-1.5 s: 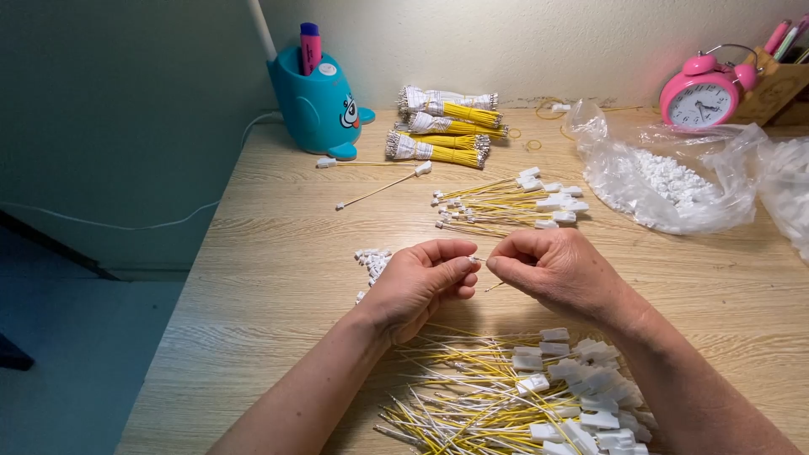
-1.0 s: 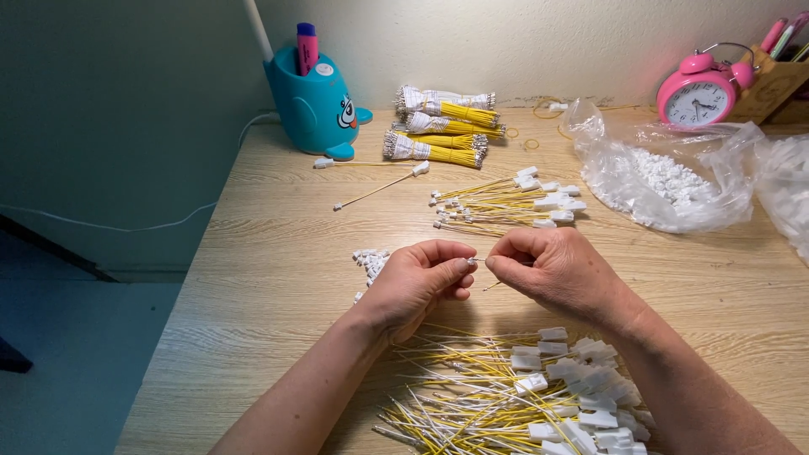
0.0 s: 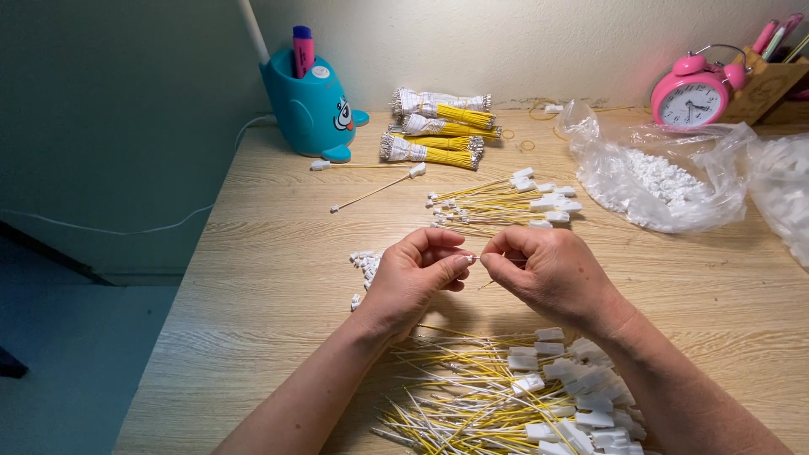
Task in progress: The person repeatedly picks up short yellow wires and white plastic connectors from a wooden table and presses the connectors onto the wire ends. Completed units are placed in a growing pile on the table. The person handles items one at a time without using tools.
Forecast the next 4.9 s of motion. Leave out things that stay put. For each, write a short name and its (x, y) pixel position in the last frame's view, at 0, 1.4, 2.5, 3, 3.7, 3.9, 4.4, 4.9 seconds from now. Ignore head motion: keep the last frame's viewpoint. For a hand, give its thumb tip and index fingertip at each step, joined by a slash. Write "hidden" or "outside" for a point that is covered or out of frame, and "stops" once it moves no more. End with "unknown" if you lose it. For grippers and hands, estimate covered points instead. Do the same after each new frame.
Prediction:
yellow and white wire pair with plug: (490, 276) (484, 288) (472, 255) stops
left hand: (468, 257)/(464, 240) (469, 261)/(462, 238) (450, 249)/(446, 237) (455, 251)/(452, 236) stops

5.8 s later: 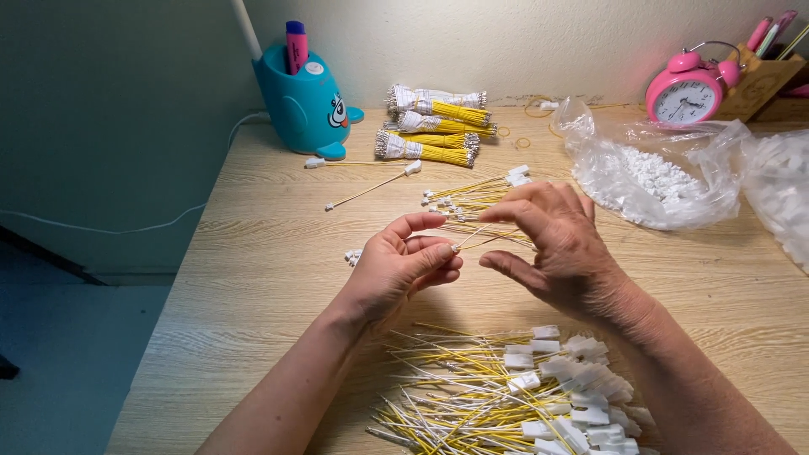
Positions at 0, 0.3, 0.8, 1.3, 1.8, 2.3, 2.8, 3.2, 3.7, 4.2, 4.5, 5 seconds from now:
yellow and white wire pair with plug: (487, 236) (484, 233) (493, 234) (491, 235) (491, 231) (490, 232) (493, 221) hidden hidden hidden hidden hidden
small white connector: (455, 248) (431, 233) (440, 239) (430, 237) (430, 235) (431, 237) hidden hidden hidden hidden hidden hidden
yellow and white wire pair with plug: hidden hidden hidden hidden hidden hidden hidden hidden (507, 340) (508, 314) (503, 310) (514, 284)
left hand: (448, 248)/(442, 222) (429, 234)/(424, 207) (439, 240)/(444, 230) (430, 235)/(432, 219) (429, 236)/(428, 214) (426, 238)/(425, 215) (423, 232)/(418, 208) (427, 230)/(430, 212) (434, 241)/(444, 226) (488, 322)/(488, 296) (471, 306)/(468, 300) (465, 284)/(471, 281)
right hand: (482, 257)/(483, 216) (522, 243)/(512, 245) (541, 233)/(530, 228) (537, 238)/(529, 239) (544, 233)/(540, 223) (533, 236)/(536, 221) (532, 234)/(535, 219) (526, 341)/(521, 333) (548, 348)/(549, 342) (538, 316)/(539, 319) (528, 324)/(532, 317) (568, 297)/(573, 298)

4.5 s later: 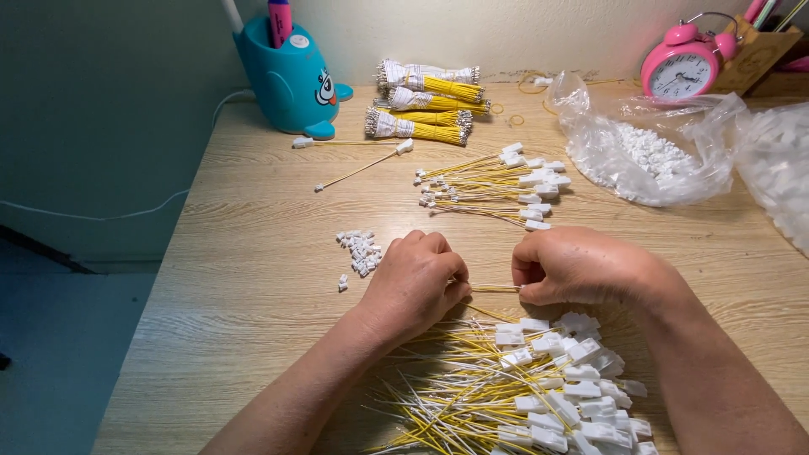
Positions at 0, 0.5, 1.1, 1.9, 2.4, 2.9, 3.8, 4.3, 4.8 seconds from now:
yellow and white wire pair with plug: (496, 288) (507, 261) (462, 252) (456, 261) (464, 262) (467, 259) (473, 251) stops
left hand: (464, 285)/(460, 279) (458, 262)/(464, 260) (457, 258)/(465, 231) (447, 262)/(453, 251) (367, 230)/(368, 218) (375, 235)/(373, 238) (443, 221)/(449, 213) (444, 236)/(450, 222) (449, 240)/(448, 219)
right hand: (520, 301)/(524, 295) (561, 273)/(565, 274) (466, 252)/(466, 263) (465, 259)/(461, 265) (468, 254)/(465, 258) (468, 252)/(463, 254) (470, 247)/(468, 244) stops

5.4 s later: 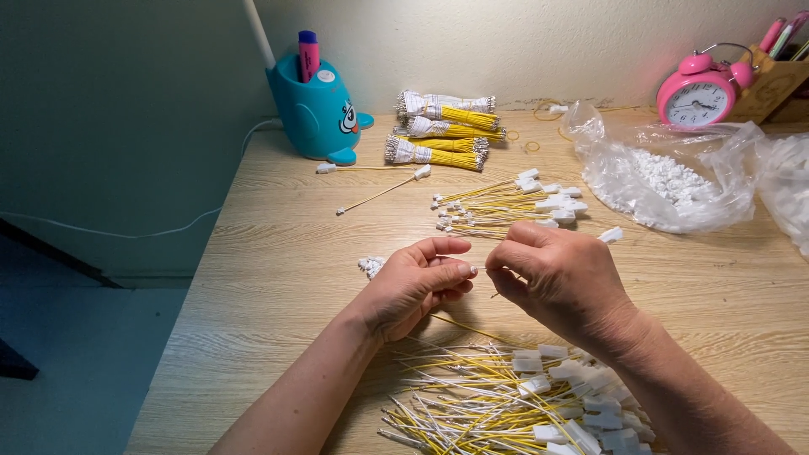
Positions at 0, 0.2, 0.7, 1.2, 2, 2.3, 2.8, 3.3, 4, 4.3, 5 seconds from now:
yellow and white wire pair with plug: (496, 283) (494, 284) (486, 284) (481, 267) (493, 260) (494, 261) stops
right hand: (494, 265)/(503, 275) (492, 266)/(495, 276) (484, 266)/(489, 274) (490, 268)/(483, 268) (485, 259)/(493, 263) (486, 261)/(493, 265) (486, 262)/(490, 265) (488, 262)/(492, 265) (488, 264)/(490, 265) (483, 266)/(493, 268) (480, 261)/(498, 270)

